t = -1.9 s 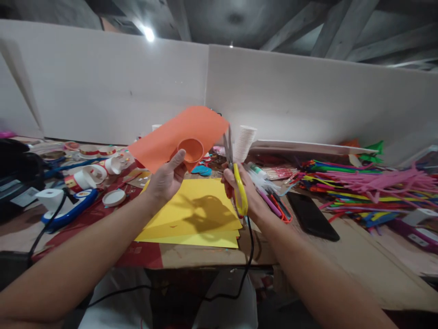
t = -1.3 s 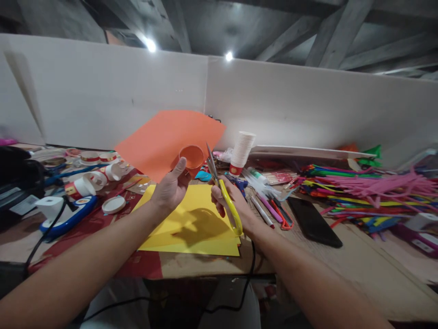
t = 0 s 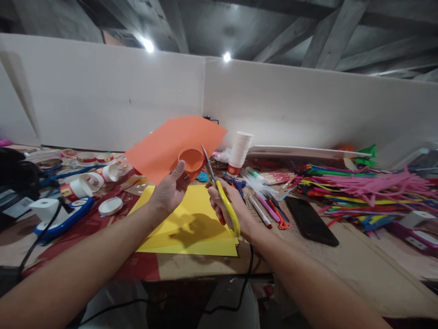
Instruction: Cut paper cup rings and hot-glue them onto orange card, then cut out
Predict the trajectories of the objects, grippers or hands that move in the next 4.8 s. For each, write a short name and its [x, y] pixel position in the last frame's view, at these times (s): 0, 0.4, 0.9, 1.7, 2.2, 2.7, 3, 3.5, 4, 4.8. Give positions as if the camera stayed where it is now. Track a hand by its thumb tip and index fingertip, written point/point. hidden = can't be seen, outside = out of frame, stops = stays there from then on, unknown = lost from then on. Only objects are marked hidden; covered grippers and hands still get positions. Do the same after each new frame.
yellow-handled scissors: [217, 188] [217, 189] [216, 190] [213, 194] [214, 195] [212, 194] [212, 196] [212, 195] [212, 198] [214, 194]
orange card sheet: [175, 146] [177, 146] [181, 147] [183, 148] [184, 149] [184, 152] [183, 157] [185, 155] [189, 167] [194, 161]
paper cup ring: [191, 160] [189, 161] [187, 162] [183, 168] [184, 169] [182, 170] [180, 173] [181, 174] [181, 174] [186, 173]
left hand: [184, 158]/[184, 150] [182, 158]/[180, 147] [179, 158]/[178, 150] [178, 165]/[181, 156] [179, 167]/[185, 160] [176, 165]/[178, 153] [174, 168]/[176, 157] [177, 170]/[179, 157] [175, 164]/[181, 163] [188, 168]/[183, 167]
right hand: [207, 191]/[208, 191] [205, 193]/[209, 194] [205, 194]/[208, 197] [202, 200]/[209, 202] [203, 198]/[211, 203] [201, 200]/[208, 205] [201, 203]/[209, 207] [202, 202]/[210, 207] [201, 201]/[209, 208] [205, 195]/[210, 205]

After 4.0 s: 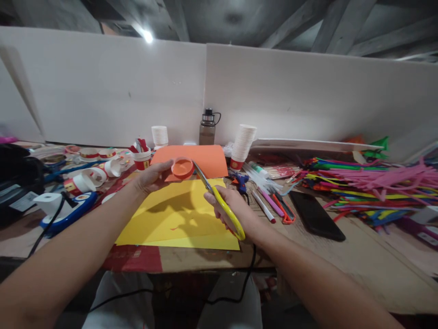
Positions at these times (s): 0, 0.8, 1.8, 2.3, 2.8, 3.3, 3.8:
orange card sheet: [190, 161] [195, 155] [202, 155] [203, 155] [202, 160] stops
left hand: [176, 158]/[182, 157] [189, 162]/[185, 161] [190, 166]/[183, 166] [189, 166]/[180, 166] [184, 169]/[176, 168] [179, 173]/[178, 166] [180, 176]/[172, 166]

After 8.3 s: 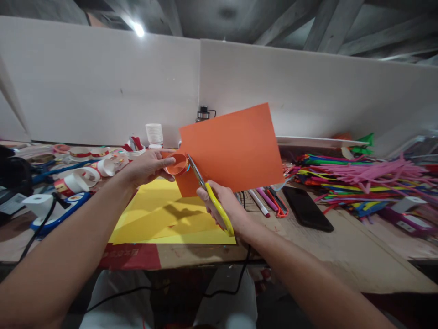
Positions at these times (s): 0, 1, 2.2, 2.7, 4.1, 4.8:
yellow-handled scissors: hidden [205, 190] [207, 182] [211, 182] [212, 171] [213, 174]
orange card sheet: [230, 152] [222, 162] [209, 191] stops
paper cup ring: [176, 164] [174, 171] [176, 161] [184, 166] [189, 174] [190, 176]
left hand: [178, 161]/[185, 154] [175, 171]/[183, 164] [177, 161]/[180, 157] [186, 163]/[184, 158] [194, 174]/[194, 170] [195, 172]/[194, 168]

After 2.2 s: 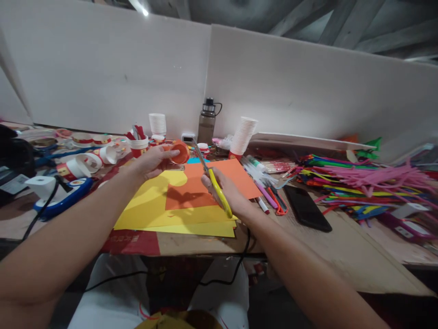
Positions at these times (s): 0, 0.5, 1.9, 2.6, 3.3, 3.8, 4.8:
yellow-handled scissors: [210, 175] [214, 175] [216, 165] [217, 167] [207, 174] stops
paper cup ring: [179, 153] [188, 158] [192, 165] [193, 168] [181, 158] stops
left hand: [181, 152]/[183, 149] [190, 155]/[188, 150] [197, 166]/[197, 162] [198, 164]/[197, 161] [186, 151]/[183, 146] stops
right hand: [201, 178]/[206, 183] [203, 180]/[205, 179] [203, 163]/[205, 163] [204, 166]/[207, 165] [196, 177]/[198, 173] [196, 176]/[197, 175] [195, 178]/[199, 180]

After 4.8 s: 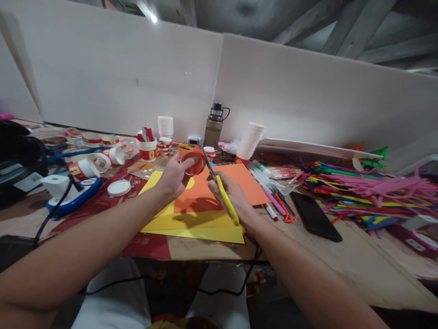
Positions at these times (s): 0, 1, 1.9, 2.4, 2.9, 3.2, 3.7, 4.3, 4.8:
left hand: [199, 157]/[195, 153] [202, 159]/[200, 155] [201, 162]/[202, 157] [202, 165]/[202, 160] [201, 159]/[202, 156] [203, 158]/[201, 156] [203, 160]/[201, 158] [203, 162]/[202, 160] [202, 164]/[201, 164]

